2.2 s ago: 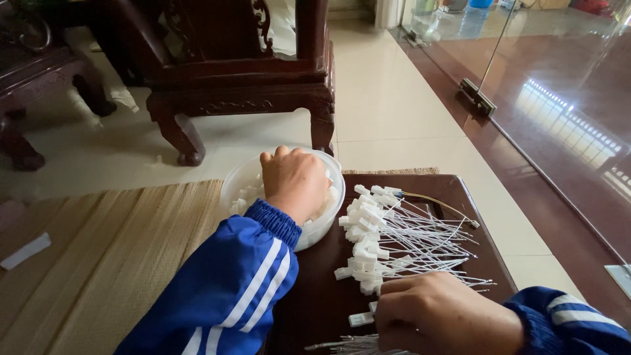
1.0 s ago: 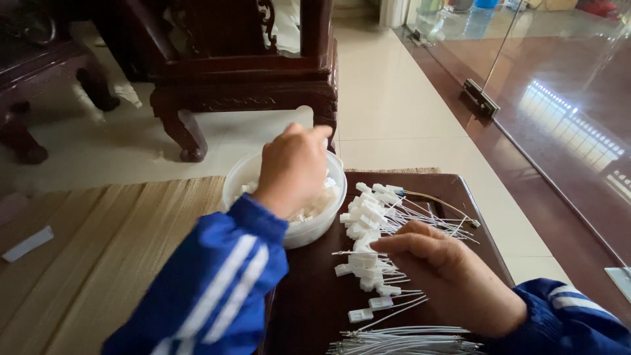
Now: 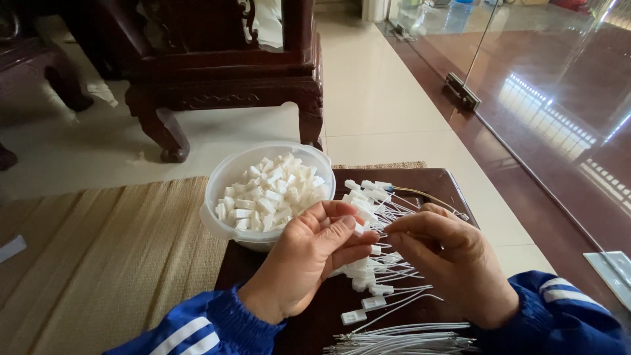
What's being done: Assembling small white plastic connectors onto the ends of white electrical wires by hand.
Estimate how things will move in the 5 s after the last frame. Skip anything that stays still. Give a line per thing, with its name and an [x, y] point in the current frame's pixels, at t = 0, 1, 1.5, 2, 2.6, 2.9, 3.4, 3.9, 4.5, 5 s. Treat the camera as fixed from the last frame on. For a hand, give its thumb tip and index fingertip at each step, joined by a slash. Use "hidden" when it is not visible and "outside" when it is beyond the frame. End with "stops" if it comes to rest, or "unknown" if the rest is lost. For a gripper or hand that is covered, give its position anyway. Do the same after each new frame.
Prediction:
white plastic connector: [357, 228] [364, 228] [363, 228] [369, 231] [370, 232] [371, 233] [373, 235] [370, 231] [366, 249] [362, 251]
white wire with metal terminal: [381, 232] [380, 235] [378, 235] [383, 234] [382, 235] [383, 236] [385, 237] [384, 234] [383, 243] [381, 251]
left hand: [352, 219]/[356, 215] [355, 223]/[357, 216] [354, 223]/[358, 217] [358, 227]/[365, 221] [361, 226]/[368, 223] [362, 227]/[369, 225] [364, 230]/[371, 227] [363, 229]/[368, 216] [275, 200]/[264, 191] [265, 191]/[259, 191]
right hand: [391, 241]/[387, 237] [390, 239]/[388, 234] [388, 238]/[392, 240] [391, 238]/[393, 240] [388, 242]/[389, 242] [388, 242]/[387, 242] [390, 242]/[394, 243] [386, 240]/[389, 238] [381, 244]/[384, 250] [371, 256]/[375, 248]

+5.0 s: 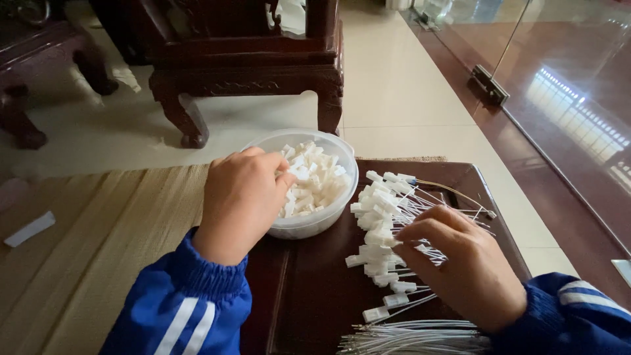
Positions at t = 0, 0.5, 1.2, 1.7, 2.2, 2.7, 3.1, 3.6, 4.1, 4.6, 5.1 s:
white plastic connector: hidden [390, 221] [389, 222] [377, 221] [388, 227] [386, 228] [386, 224] stops
white wire with metal terminal: hidden hidden hidden [407, 234] [410, 225] [404, 226] [406, 223] [402, 219] [404, 219] [410, 217] [403, 225]
left hand: [288, 177]/[283, 176] [396, 233]/[394, 224] [389, 226]/[405, 213] [386, 231]/[392, 214] [385, 227]/[394, 222] [383, 221]/[394, 225] [382, 220]/[392, 221] [375, 216]/[392, 216] [373, 213]/[386, 218] stops
right hand: [396, 248]/[399, 240] [396, 324]/[411, 319] [388, 313]/[402, 317] [423, 235]/[420, 232] [423, 228]/[422, 229] [414, 233]/[410, 230] [415, 231]/[415, 230] [409, 223]/[406, 217] [412, 221]/[413, 218] [411, 222]/[414, 216] [409, 222]/[411, 224]

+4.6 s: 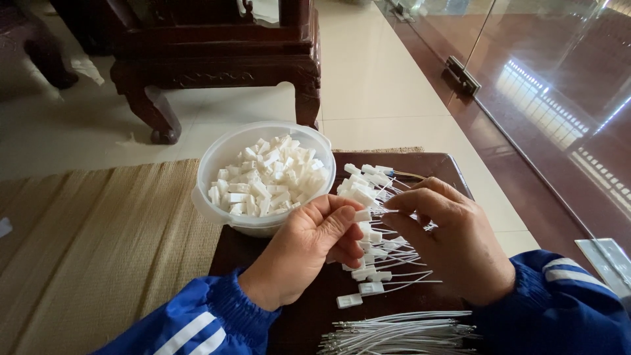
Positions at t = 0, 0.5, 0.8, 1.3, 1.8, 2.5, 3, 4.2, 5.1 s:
white wire with metal terminal: [386, 211] [380, 219] [382, 217] [383, 219] [380, 221] [381, 228] [381, 223] [383, 222] hidden
left hand: [355, 211]/[364, 214] [352, 208]/[361, 213] [355, 211]/[365, 210] [357, 207]/[361, 212] [356, 207]/[360, 212] [361, 213]/[364, 219] [360, 214]/[362, 217] [279, 167]/[283, 147] [275, 199]/[287, 216]
right hand: [387, 216]/[390, 209] [385, 216]/[388, 218] [391, 218]/[389, 218] [389, 221]/[392, 220] [391, 222]/[390, 228] [390, 233]/[394, 232] [383, 229]/[387, 227] [386, 221]/[388, 220] [382, 337]/[397, 329]

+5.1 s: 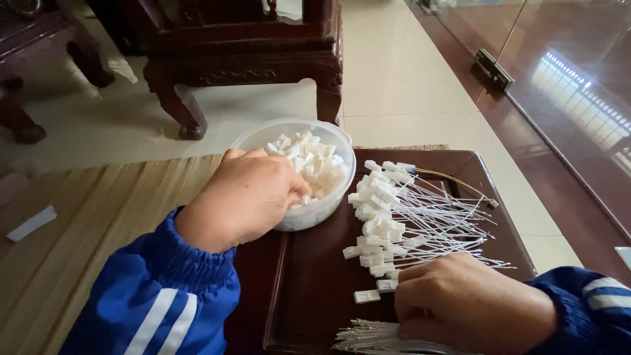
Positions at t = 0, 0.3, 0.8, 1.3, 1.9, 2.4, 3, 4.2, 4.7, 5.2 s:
white plastic connector: hidden hidden hidden hidden [397, 198] [386, 199] [396, 212] [395, 212] [395, 208] [394, 207]
white wire with metal terminal: hidden [374, 294] [370, 255] [371, 255] [420, 189] [411, 205] [415, 211] [414, 214] [417, 211] [418, 210]
left hand: [297, 193]/[308, 210] [304, 199]/[315, 200] [304, 196]/[321, 194] [311, 197]/[318, 201] [395, 199]/[401, 186] [387, 202]/[396, 186] [395, 216]/[399, 209] [397, 212]/[397, 205] [392, 206]/[397, 202] [388, 202]/[395, 201]
right hand: [401, 335]/[416, 328] [391, 300]/[401, 304] [396, 271]/[376, 258] [397, 268]/[381, 257] [434, 203]/[426, 197] [421, 213]/[419, 212] [425, 213]/[425, 209] [421, 217]/[425, 217] [431, 212]/[426, 210] [432, 212]/[429, 213]

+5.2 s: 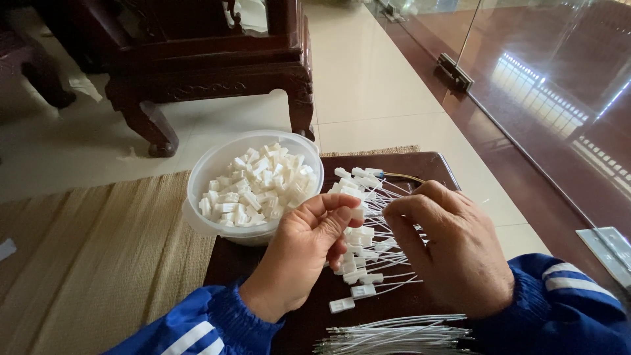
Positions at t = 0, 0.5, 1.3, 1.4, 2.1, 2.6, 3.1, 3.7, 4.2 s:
right hand: [391, 216]/[389, 217] [385, 221]/[385, 220] [388, 220]/[388, 217] [384, 222]/[385, 218] [384, 218]/[387, 221] [387, 219]/[389, 225] [378, 224]/[378, 225] [381, 224]/[380, 226] [385, 221]/[387, 224]

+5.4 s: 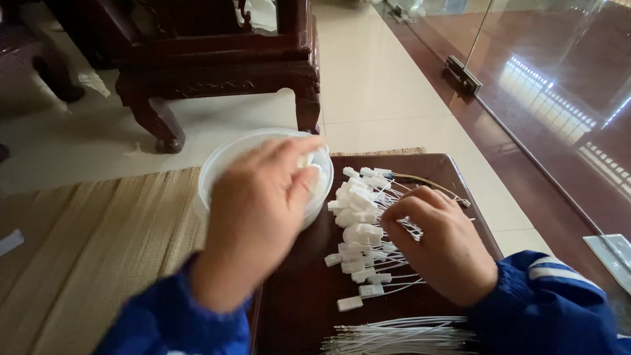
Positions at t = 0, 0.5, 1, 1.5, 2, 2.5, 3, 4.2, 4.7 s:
white plastic connector: hidden hidden hidden hidden [375, 217] [372, 235] [365, 222] [367, 219] [369, 227]
white wire with metal terminal: hidden hidden hidden [374, 318] [386, 248] [391, 226] [392, 220] [392, 223] [388, 230]
left hand: [314, 167]/[318, 141] [294, 184]/[308, 197] [305, 182]/[294, 206] [358, 188]/[358, 192] [373, 225]/[385, 210] [372, 236]/[380, 234] [364, 232]/[369, 218] [361, 228]/[367, 208] [368, 235]/[373, 218]
right hand: [385, 221]/[386, 221] [373, 301]/[391, 292] [393, 332]/[400, 332] [379, 307]/[394, 314] [394, 251]/[387, 246] [401, 228]/[396, 231] [402, 226]/[398, 225] [402, 226]/[402, 228] [395, 231]/[400, 234]

